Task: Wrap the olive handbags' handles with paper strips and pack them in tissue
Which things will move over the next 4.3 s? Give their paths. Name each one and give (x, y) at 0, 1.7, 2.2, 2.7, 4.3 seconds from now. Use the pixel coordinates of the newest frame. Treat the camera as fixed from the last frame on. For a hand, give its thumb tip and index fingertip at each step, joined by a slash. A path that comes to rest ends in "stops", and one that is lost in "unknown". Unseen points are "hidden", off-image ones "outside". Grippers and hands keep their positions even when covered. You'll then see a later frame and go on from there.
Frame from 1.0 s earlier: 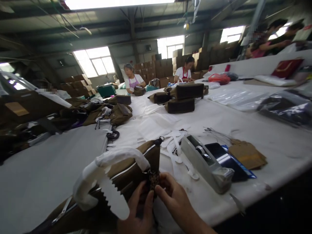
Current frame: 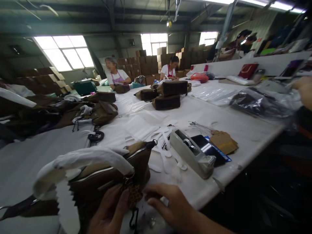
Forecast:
leopard-print charm with black cords: hidden hidden hidden (132, 199) (137, 205)
white tissue sheet: hidden (138, 126) (136, 127) (137, 123) (150, 215)
right hand: (150, 200)/(144, 193) (144, 125)/(147, 122) (144, 121)/(146, 121) (147, 109)/(151, 107) (143, 191)/(143, 195)

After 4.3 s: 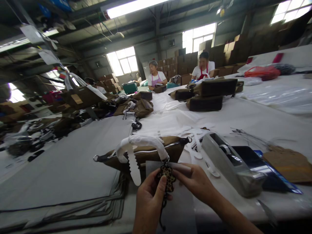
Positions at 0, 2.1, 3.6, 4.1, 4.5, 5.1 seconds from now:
leopard-print charm with black cords: (167, 178) (165, 172) hidden hidden hidden hidden
white tissue sheet: (175, 192) (175, 179) (164, 172) (164, 172) (160, 191) (164, 181)
left hand: (167, 176)/(164, 170) (163, 175)/(162, 168) (159, 177)/(155, 161) (177, 185)/(157, 162) (157, 175)/(158, 165) (167, 174)/(162, 170)

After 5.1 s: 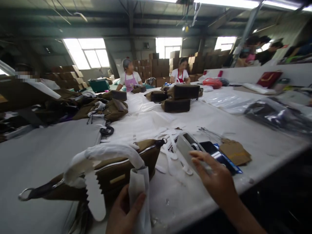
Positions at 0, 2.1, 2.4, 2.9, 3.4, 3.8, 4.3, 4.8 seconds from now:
white tissue sheet: (140, 198) (138, 196) (139, 204) (138, 208) (134, 207) (135, 206) (138, 205) (141, 209)
piece of clear tape: hidden (218, 183) (182, 184) (140, 184) (136, 176) (139, 179) (142, 178) hidden
left hand: (143, 190)/(137, 184) (141, 189)/(135, 184) (143, 189)/(138, 182) (141, 193)/(140, 182) (141, 192)/(140, 180) (138, 197)/(141, 183) (139, 197)/(145, 182) (145, 191)/(145, 181)
right hand: (192, 162)/(189, 155) (220, 189)/(215, 190) (188, 191)/(182, 189) (147, 199)/(144, 167) (142, 177)/(141, 150) (147, 176)/(146, 154) (153, 177)/(150, 160) (152, 188)/(151, 174)

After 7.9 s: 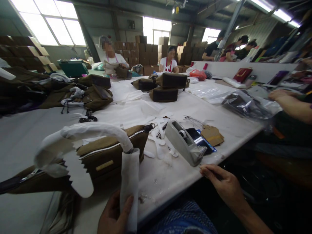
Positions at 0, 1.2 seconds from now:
piece of clear tape: (200, 165) (137, 193)
left hand: (131, 194)/(126, 191) (130, 206)/(132, 191)
right hand: (202, 171)/(201, 169) (136, 188)/(141, 191)

